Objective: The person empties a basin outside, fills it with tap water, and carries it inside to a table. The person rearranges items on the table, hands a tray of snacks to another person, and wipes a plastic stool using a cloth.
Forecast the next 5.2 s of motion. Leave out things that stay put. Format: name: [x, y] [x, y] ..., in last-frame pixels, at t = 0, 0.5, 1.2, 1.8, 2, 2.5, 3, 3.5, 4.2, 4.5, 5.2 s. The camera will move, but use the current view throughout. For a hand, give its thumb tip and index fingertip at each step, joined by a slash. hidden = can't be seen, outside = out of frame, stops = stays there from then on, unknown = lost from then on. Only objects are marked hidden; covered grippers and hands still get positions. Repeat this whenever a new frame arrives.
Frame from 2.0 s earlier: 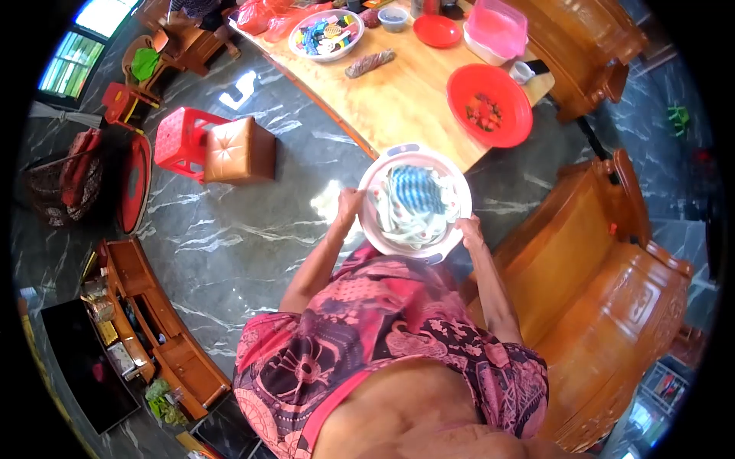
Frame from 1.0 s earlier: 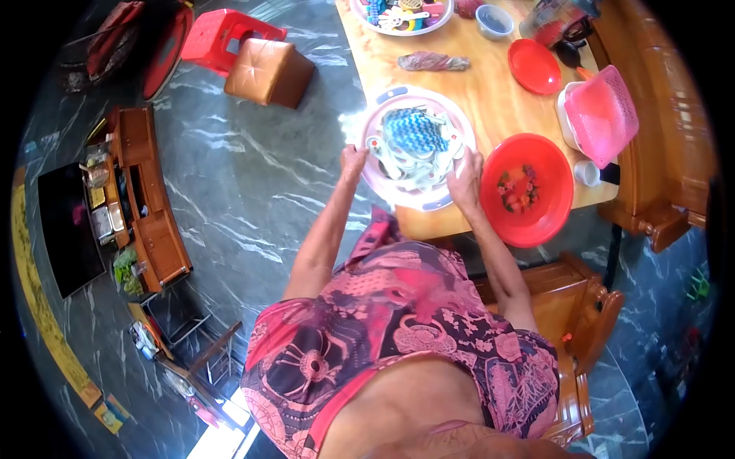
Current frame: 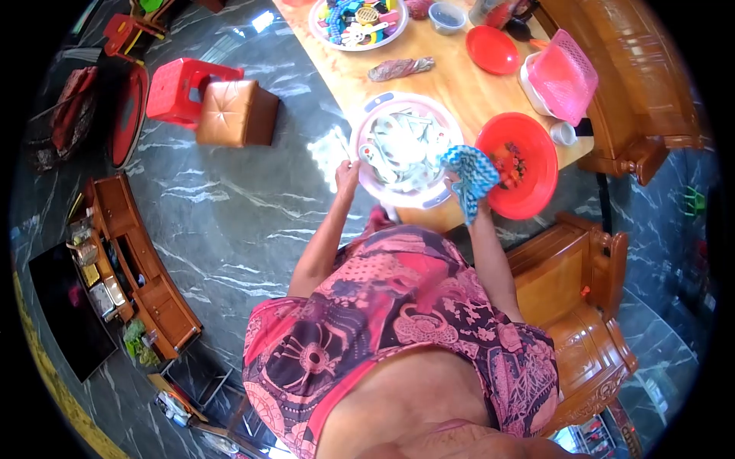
blue and white patterned cloth: [471, 176] [444, 182] [347, 240] [238, 237] [216, 228] [190, 170] [166, 135] [175, 82] [184, 85] [150, 102] [130, 176]
red plastic stool: [186, 92] [186, 92] [186, 92] [186, 92] [186, 92] [186, 92] [186, 92] [186, 92] [163, 84] [129, 99] [113, 152]
left hand: [358, 161]/[355, 164] [340, 179]/[334, 182] [334, 241]/[345, 238] [217, 249]/[226, 252] [187, 240]/[196, 239] [143, 206]/[147, 206] [121, 170]/[125, 170] [127, 113]/[129, 114] [139, 85]/[142, 86] [112, 109]/[114, 108] [96, 151]/[97, 146]
right hand: [468, 160]/[456, 152] [453, 169]/[436, 159] [352, 264]/[346, 255] [215, 245]/[221, 243] [193, 229]/[195, 232] [168, 167]/[172, 165] [148, 123]/[148, 127] [160, 73]/[160, 74] [173, 70]/[171, 72] [136, 90]/[138, 89] [113, 167]/[117, 161]

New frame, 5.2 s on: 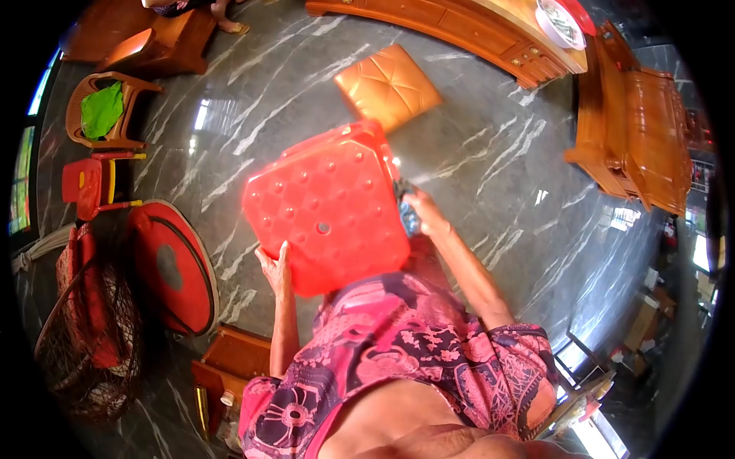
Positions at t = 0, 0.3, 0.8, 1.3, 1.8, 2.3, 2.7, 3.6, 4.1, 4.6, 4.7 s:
blue and white patterned cloth: [408, 211] [487, 224] [582, 226] [609, 192] [610, 151] [597, 130] [601, 133] [616, 130] [605, 111] [603, 105] [604, 103]
red plastic stool: [326, 215] [389, 212] [520, 187] [569, 155] [574, 124] [566, 109] [577, 114] [598, 106] [597, 85] stops
left hand: [284, 244]/[271, 240] [369, 230]/[346, 222] [531, 186]/[511, 166] [584, 128]/[570, 111] [585, 103]/[577, 90] [575, 93]/[567, 87] [588, 104]/[581, 99] [608, 102]/[602, 100] [602, 81]/[596, 77] [591, 62]/[583, 62] [589, 52]/[581, 52]
right hand: [402, 198]/[394, 188] [486, 207]/[478, 195] [584, 217]/[582, 203] [611, 181]/[608, 175] [609, 141]/[606, 136] [595, 123]/[592, 117] [600, 128]/[598, 125] [616, 125]/[617, 122] [603, 105]/[605, 103] [603, 102]/[605, 95] [604, 101]/[605, 93]

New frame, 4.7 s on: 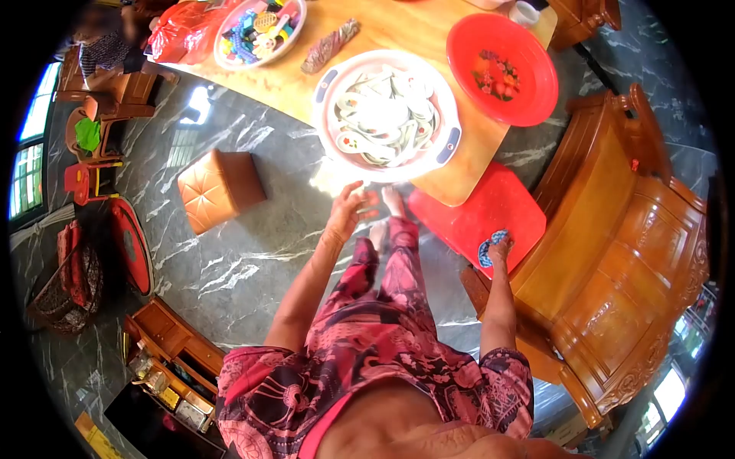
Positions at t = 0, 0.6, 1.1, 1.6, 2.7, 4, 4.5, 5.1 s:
white basin of spoons: [387, 116] [389, 119] [390, 120] [389, 127] [389, 112] [389, 55] stops
blue and white patterned cloth: [490, 248] [531, 181] [489, 6] [495, 4] [531, 132] [520, 173] [478, 172] [476, 204]
red plastic stool: [488, 215] [510, 210] stops
pink perforated plastic basket: hidden outside outside outside [535, 40] [429, 152] [380, 191] [341, 286]
left hand: [360, 193]/[364, 184] [365, 159]/[366, 156] [364, 163]/[366, 160] [362, 174]/[364, 170] [357, 155]/[357, 149] [337, 108]/[354, 117] [326, 228]/[323, 206] [358, 331]/[353, 316]
right hand: [493, 243]/[509, 230] [544, 182]/[541, 165] outside outside [552, 104]/[544, 99] [501, 157]/[495, 152] [449, 157]/[451, 163] [467, 197]/[469, 175]

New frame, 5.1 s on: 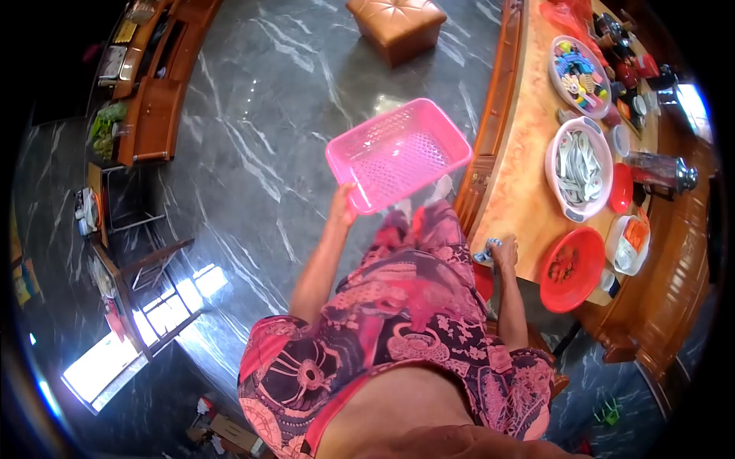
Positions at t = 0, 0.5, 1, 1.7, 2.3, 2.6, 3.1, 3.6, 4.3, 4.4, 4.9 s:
blue and white patterned cloth: [488, 251] [494, 246] [491, 254] [498, 239] [508, 233] [507, 236] [520, 245] [511, 235] [511, 238] [512, 232] [530, 232]
pink perforated plastic basket: [399, 155] [384, 171] [398, 186] [463, 191] [461, 201] [469, 204] [477, 206] [483, 201] [488, 194] [488, 187] [487, 187]
left hand: [355, 185]/[360, 175] [351, 213]/[357, 204] [379, 236]/[380, 227] [436, 233]/[433, 219] [439, 243]/[437, 228] [447, 242]/[445, 233] [459, 246]/[455, 239] [468, 241]/[462, 230] [460, 231]/[455, 213] [456, 220]/[452, 203] [450, 173]/[452, 163]
right hand: [493, 243]/[508, 239] [498, 234]/[517, 222] [492, 244]/[508, 233] [489, 226]/[495, 222] [498, 219]/[504, 218] [498, 222]/[504, 220] [499, 227]/[505, 224] [510, 239]/[516, 230] [510, 244]/[518, 232] [513, 240]/[522, 228] [514, 233]/[524, 222]

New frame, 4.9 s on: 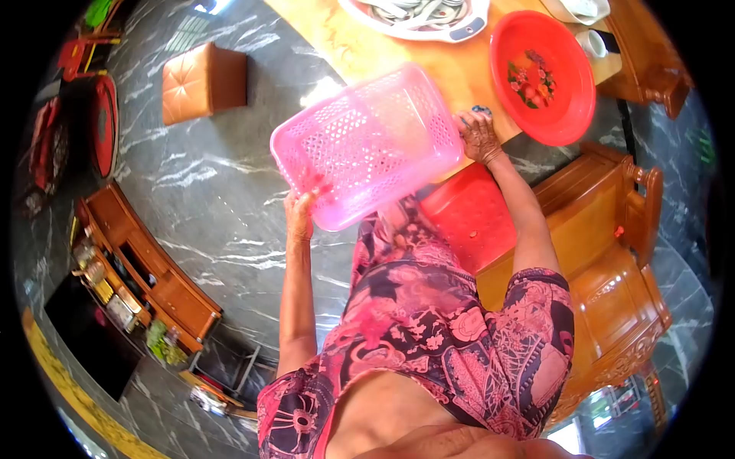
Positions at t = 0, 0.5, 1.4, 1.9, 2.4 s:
blue and white patterned cloth: [477, 115] [500, 112] [402, 230] [410, 222] [352, 216]
red plastic stool: [470, 216] [470, 216] [467, 206] [465, 201] [413, 218]
pink perforated plastic basket: [367, 146] [397, 89] [443, 96] [440, 87] [446, 95]
left hand: [313, 192]/[313, 173] [327, 77]/[334, 68] [396, 53]/[397, 51] [402, 42]/[398, 41] [406, 50]/[407, 48]
right hand: [462, 134]/[457, 116] [473, 126]/[476, 110] [430, 244]/[420, 229] [439, 240]/[439, 225] [378, 242]/[384, 228]

